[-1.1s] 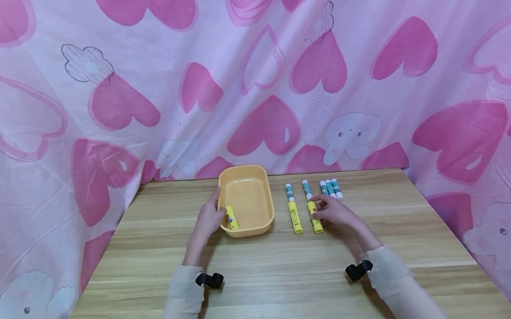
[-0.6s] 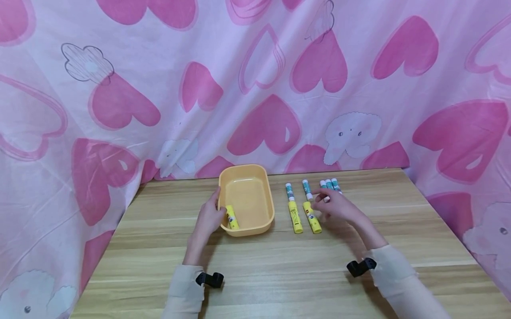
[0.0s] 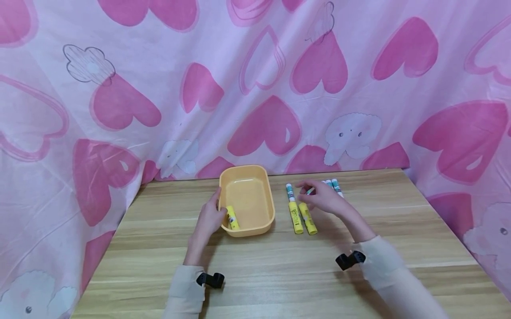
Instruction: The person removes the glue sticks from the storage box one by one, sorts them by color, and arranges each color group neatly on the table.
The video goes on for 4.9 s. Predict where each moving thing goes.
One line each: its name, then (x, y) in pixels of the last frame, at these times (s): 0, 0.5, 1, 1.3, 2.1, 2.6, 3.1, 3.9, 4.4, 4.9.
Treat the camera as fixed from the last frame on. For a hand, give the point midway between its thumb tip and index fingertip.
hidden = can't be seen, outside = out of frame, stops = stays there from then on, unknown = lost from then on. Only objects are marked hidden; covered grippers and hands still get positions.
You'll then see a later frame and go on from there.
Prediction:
yellow glue stick: (232, 218) (232, 218) (232, 218) (232, 218) (232, 218) (232, 217) (236, 212) (256, 203) (273, 200) (289, 201)
right hand: (298, 193) (277, 190) (251, 194) (240, 200) (229, 214) (230, 217) (234, 209) (256, 198) (273, 194) (290, 195)

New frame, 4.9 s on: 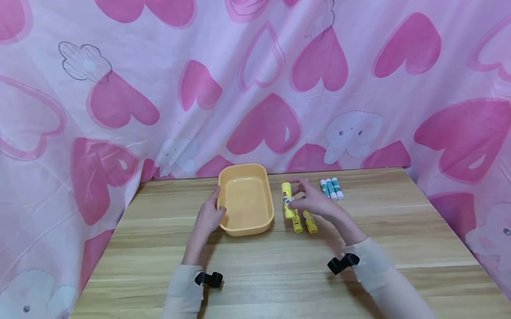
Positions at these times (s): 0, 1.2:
yellow glue stick: (288, 200) (323, 213)
right hand: (289, 194) (323, 206)

